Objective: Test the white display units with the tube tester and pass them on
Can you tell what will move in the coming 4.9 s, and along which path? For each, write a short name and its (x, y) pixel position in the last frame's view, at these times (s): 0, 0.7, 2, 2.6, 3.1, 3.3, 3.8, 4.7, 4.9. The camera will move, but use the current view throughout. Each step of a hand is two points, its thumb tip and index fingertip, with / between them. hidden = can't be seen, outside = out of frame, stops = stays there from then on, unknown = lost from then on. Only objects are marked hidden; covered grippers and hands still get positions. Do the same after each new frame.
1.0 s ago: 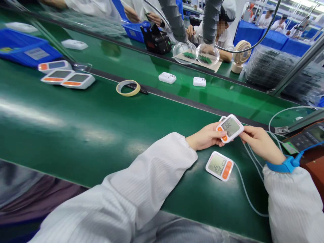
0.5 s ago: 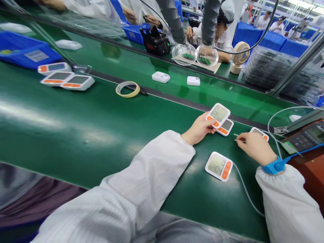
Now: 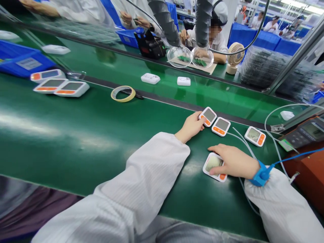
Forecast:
white display unit with orange buttons: (215, 167) (229, 137) (197, 110) (200, 113) stops
white display unit with orange buttons: (255, 136) (255, 136) (253, 134) (256, 141) (231, 136) (232, 136) (228, 126) (186, 107) (185, 106)
thin translucent tube: (246, 194) (244, 178) (226, 195) stops
thin translucent tube: hidden hidden hidden hidden (264, 162) (263, 162) (236, 150) (226, 149) (219, 155)
thin translucent tube: (246, 142) (246, 142) (246, 142) (246, 142) (246, 142) (246, 142) (246, 142) (222, 155) (218, 158)
left hand: (206, 119)/(208, 115) (230, 139)/(231, 131) (193, 109)/(195, 106) (217, 127)/(219, 127) (231, 143)/(231, 134) (229, 141)/(230, 135) (225, 136)/(224, 124) (190, 109)/(189, 103) (201, 116)/(198, 105)
right hand: (210, 170)/(209, 149) (233, 124)/(229, 133) (249, 136)/(250, 127) (249, 134)/(255, 135) (238, 131)/(230, 134) (238, 137)/(230, 131) (231, 149)/(230, 148) (226, 155)/(228, 148) (217, 161)/(221, 156)

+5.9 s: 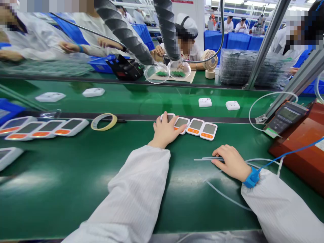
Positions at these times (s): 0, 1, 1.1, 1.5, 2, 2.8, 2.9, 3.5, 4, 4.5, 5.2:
white display unit with orange buttons: (195, 127) (195, 127) (195, 127) (205, 126) (213, 113) (174, 96) stops
white display unit with orange buttons: (209, 131) (222, 134) (221, 133) (219, 124) (206, 115) (184, 99) stops
white display unit with orange buttons: (181, 124) (181, 124) (181, 124) (181, 124) (181, 124) (185, 124) (186, 124) hidden hidden (207, 101) (207, 101)
white display unit with orange buttons: (168, 119) (180, 126) (179, 126) (174, 127) (172, 127) (168, 128) (169, 128) (216, 100) (207, 99) (197, 99) (197, 99)
thin translucent tube: (205, 160) hidden hidden hidden hidden hidden hidden hidden hidden hidden (213, 156)
left hand: (185, 125)/(178, 116) (189, 122)/(188, 117) (189, 122)/(188, 117) (187, 121)/(188, 120) (185, 119)/(187, 120) (183, 116)/(185, 113) (187, 117)/(189, 112) (192, 119)/(193, 115) (194, 121)/(195, 120) (194, 122)/(197, 122) (171, 130)/(169, 125)
right hand: (213, 160)/(214, 158) (220, 150)/(222, 135) (219, 150)/(220, 133) (209, 133)/(209, 121) (222, 117)/(219, 110) (190, 135)/(191, 122) (188, 138)/(188, 125) (226, 103)/(223, 97) (212, 105)/(214, 98) (209, 165)/(207, 148) (230, 155)/(230, 154)

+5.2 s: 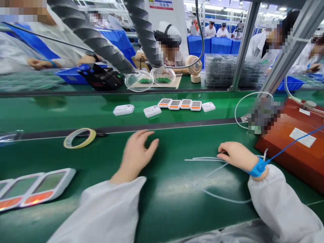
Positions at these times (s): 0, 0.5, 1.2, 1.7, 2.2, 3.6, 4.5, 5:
white display unit with orange buttons: (49, 186) (49, 186) (104, 156) (205, 149) (201, 145) (209, 151) (210, 153) (210, 154)
thin translucent tube: (210, 158) (214, 160) (226, 127) (224, 131) (223, 136) (243, 150) stops
left hand: (156, 139)/(155, 133) (127, 156)/(111, 154) (128, 152)/(109, 149) (200, 140)/(214, 138) (191, 132)/(209, 136) (204, 140)/(214, 136) stops
right hand: (219, 156)/(220, 154) (230, 152)/(223, 154) (234, 134)/(228, 129) (233, 134)/(227, 129) (230, 135)/(227, 136) (213, 152)/(212, 154) stops

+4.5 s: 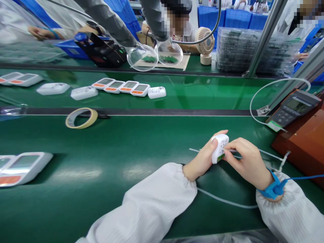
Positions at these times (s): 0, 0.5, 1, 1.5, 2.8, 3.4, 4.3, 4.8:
white display unit with orange buttons: (219, 148) (219, 149) (220, 149) (220, 150) (222, 145) (225, 138) stops
thin translucent tube: (264, 153) (265, 153) (265, 153) (265, 152) (259, 143) stops
left hand: (217, 137)/(227, 132) (217, 137)/(227, 132) (217, 139)/(227, 133) (218, 140)/(228, 134) (219, 136)/(222, 130) (227, 147)/(225, 133) stops
right hand: (227, 149)/(226, 153) (226, 150)/(225, 155) (227, 150)/(226, 155) (227, 151)/(225, 157) (222, 148)/(227, 128) (227, 144)/(228, 126) stops

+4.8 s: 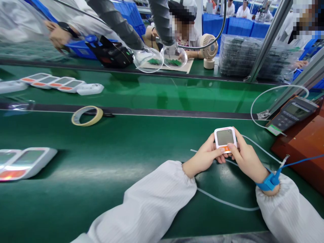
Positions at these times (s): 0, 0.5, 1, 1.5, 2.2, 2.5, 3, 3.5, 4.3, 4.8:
white display unit with orange buttons: (225, 140) (225, 141) (225, 141) (225, 140) (225, 140) (225, 140) (225, 140) (225, 140) (239, 129) (241, 129)
thin translucent tube: (259, 146) (259, 147) (259, 146) (259, 146) (259, 146) (259, 146) (259, 146) (259, 146) (277, 158) (277, 159)
left hand: (228, 148)/(226, 135) (229, 148)/(225, 135) (229, 148)/(225, 135) (229, 148)/(225, 136) (229, 148)/(225, 135) (229, 148)/(225, 135) (229, 148)/(225, 135) (230, 148)/(226, 136) (229, 151)/(225, 134) (231, 160)/(233, 158)
right hand: (229, 144)/(231, 129) (229, 144)/(230, 129) (229, 144)/(230, 129) (229, 144)/(230, 129) (229, 144)/(230, 129) (229, 144)/(231, 129) (229, 144)/(230, 130) (229, 144)/(230, 129) (244, 134)/(244, 122) (248, 134)/(249, 122)

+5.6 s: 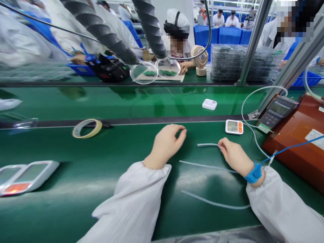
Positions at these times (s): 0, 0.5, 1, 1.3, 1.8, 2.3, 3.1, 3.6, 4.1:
white display unit with orange buttons: (30, 178) (41, 174) (128, 147) (223, 146) (215, 146) (215, 147) stops
thin translucent tube: (213, 144) (208, 158) (211, 145) (221, 146) (219, 150) stops
left hand: (186, 132)/(186, 132) (95, 163)/(82, 151) (135, 141)/(127, 137) (201, 137)/(204, 131) (209, 142)/(214, 139) stops
right hand: (221, 147)/(216, 146) (216, 157)/(214, 160) (222, 151)/(206, 144) (218, 146)/(216, 147) (214, 150)/(214, 153) (216, 150)/(215, 153) (216, 151)/(214, 154) stops

